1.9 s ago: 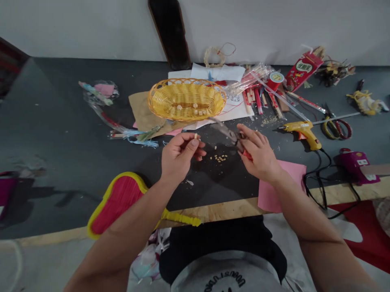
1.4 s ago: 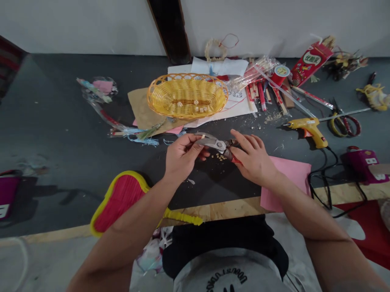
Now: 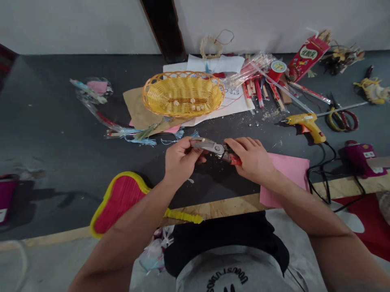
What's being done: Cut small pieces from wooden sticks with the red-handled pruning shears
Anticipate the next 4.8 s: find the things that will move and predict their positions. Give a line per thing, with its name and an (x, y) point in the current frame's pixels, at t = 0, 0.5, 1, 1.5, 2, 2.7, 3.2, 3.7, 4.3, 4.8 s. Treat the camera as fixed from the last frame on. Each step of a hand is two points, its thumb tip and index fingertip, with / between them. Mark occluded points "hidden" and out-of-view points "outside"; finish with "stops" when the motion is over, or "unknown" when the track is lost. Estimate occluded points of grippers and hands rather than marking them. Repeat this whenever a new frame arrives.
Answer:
left hand: (206, 144)/(204, 147) (205, 148)/(205, 148) (207, 145)/(206, 149) (205, 147)/(204, 147) (207, 153)/(205, 152) (204, 148)/(205, 149) stops

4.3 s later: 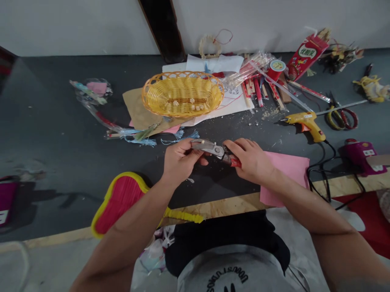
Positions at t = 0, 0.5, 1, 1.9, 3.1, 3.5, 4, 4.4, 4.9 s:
red-handled pruning shears: (222, 152) (222, 153) (222, 153) (232, 141) (231, 146) (237, 136) (270, 108) (240, 130) (222, 147)
small wooden stick piece: (203, 142) (202, 142) (203, 143) (191, 136) (206, 143) (194, 136) (192, 134) (191, 133) (199, 135)
left hand: (206, 146)/(207, 149) (206, 148)/(206, 151) (207, 148)/(208, 151) (197, 132)/(196, 141) (206, 142)/(206, 150) (194, 135)/(197, 141) (201, 141)/(201, 148) (196, 131)/(198, 136) (205, 137)/(204, 140)
right hand: (234, 159)/(222, 145) (235, 159)/(222, 140) (234, 158)/(223, 145) (247, 149)/(239, 142) (244, 149)/(240, 150) (247, 143)/(243, 143) (259, 129)/(253, 119) (247, 145)/(238, 138) (237, 159)/(227, 155)

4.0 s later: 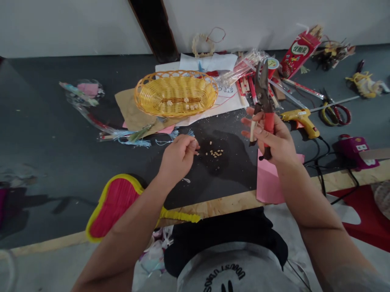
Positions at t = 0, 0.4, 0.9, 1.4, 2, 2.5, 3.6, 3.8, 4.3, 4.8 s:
red-handled pruning shears: (263, 105) (235, 128) (218, 146) (217, 148) stops
small wooden stick piece: (187, 134) (186, 133) (194, 135) (195, 136) (196, 137) (196, 138) (199, 138) (199, 139) (196, 138) (199, 140)
left hand: (196, 141)/(197, 148) (190, 131)/(193, 135) (200, 136)/(199, 140) (201, 137)/(200, 141) (203, 140)/(202, 145) (201, 142)/(198, 142) (206, 145)/(201, 145) (206, 144)/(202, 146) (202, 142)/(197, 144) (202, 145)/(201, 143)
right hand: (253, 127)/(247, 117) (242, 144)/(233, 137) (233, 158)/(223, 154) (231, 158)/(222, 155) (229, 158)/(219, 143) (228, 158)/(218, 138) (227, 157)/(217, 140) (229, 158)/(218, 142) (228, 156)/(225, 153) (228, 156)/(223, 153)

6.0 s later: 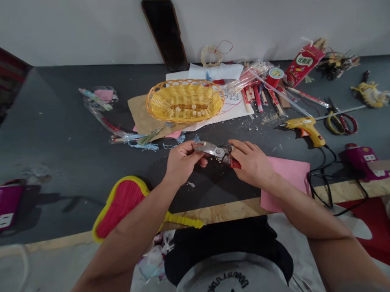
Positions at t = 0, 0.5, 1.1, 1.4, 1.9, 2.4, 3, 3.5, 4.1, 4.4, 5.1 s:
left hand: (210, 150)/(206, 149) (209, 155)/(210, 152) (207, 157)/(208, 154) (208, 157)/(210, 154) (208, 156)/(209, 152) (211, 159)/(206, 157) (211, 154)/(209, 149) (212, 157)/(206, 156) (211, 157)/(209, 151) (208, 158)/(208, 156) (210, 155)/(210, 152)
right hand: (236, 162)/(230, 158) (235, 162)/(228, 155) (234, 164)/(223, 146) (235, 164)/(222, 149) (235, 163)/(229, 158) (233, 166)/(229, 162) stops

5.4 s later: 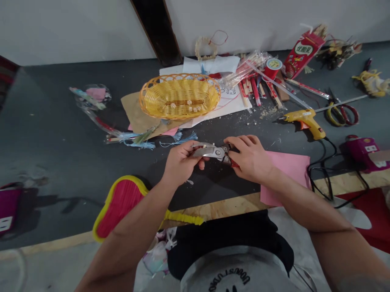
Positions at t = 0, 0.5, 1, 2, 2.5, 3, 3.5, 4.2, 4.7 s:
red-handled pruning shears: (222, 153) (223, 156) (222, 152) (223, 156) (223, 154) (223, 156) (223, 154) (238, 141) (231, 136)
small wooden stick piece: (204, 146) (204, 149) (205, 142) (205, 146) (204, 146) (205, 146) (204, 146) (190, 136) (177, 130)
left hand: (203, 156)/(206, 153) (205, 158)/(205, 158) (208, 151)/(208, 147) (207, 155)/(207, 154) (203, 155)/(205, 152) (206, 155)/(207, 151) (208, 150)/(206, 153) (194, 133)/(193, 139) (180, 126)/(181, 134)
right hand: (231, 160)/(227, 157) (231, 161)/(228, 161) (231, 160)/(227, 157) (230, 161)/(228, 160) (230, 160)/(226, 157) (232, 162)/(229, 161) (234, 160)/(231, 160) (237, 149)/(244, 144) (227, 131)/(224, 132)

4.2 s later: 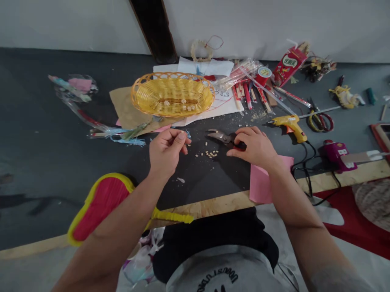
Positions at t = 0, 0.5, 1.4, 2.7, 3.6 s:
red-handled pruning shears: (230, 141) (224, 137) (222, 138) (231, 143) (228, 141)
small wooden stick piece: (183, 134) (170, 128) hidden hidden hidden
left hand: (188, 131)/(186, 137) (174, 124)/(175, 131) (195, 148)/(201, 147) (213, 159)/(205, 153) (202, 147)/(200, 151)
right hand: (229, 150)/(236, 144) (220, 131)/(217, 133) (228, 142)/(221, 143) (211, 156)/(208, 158) (228, 150)/(233, 144)

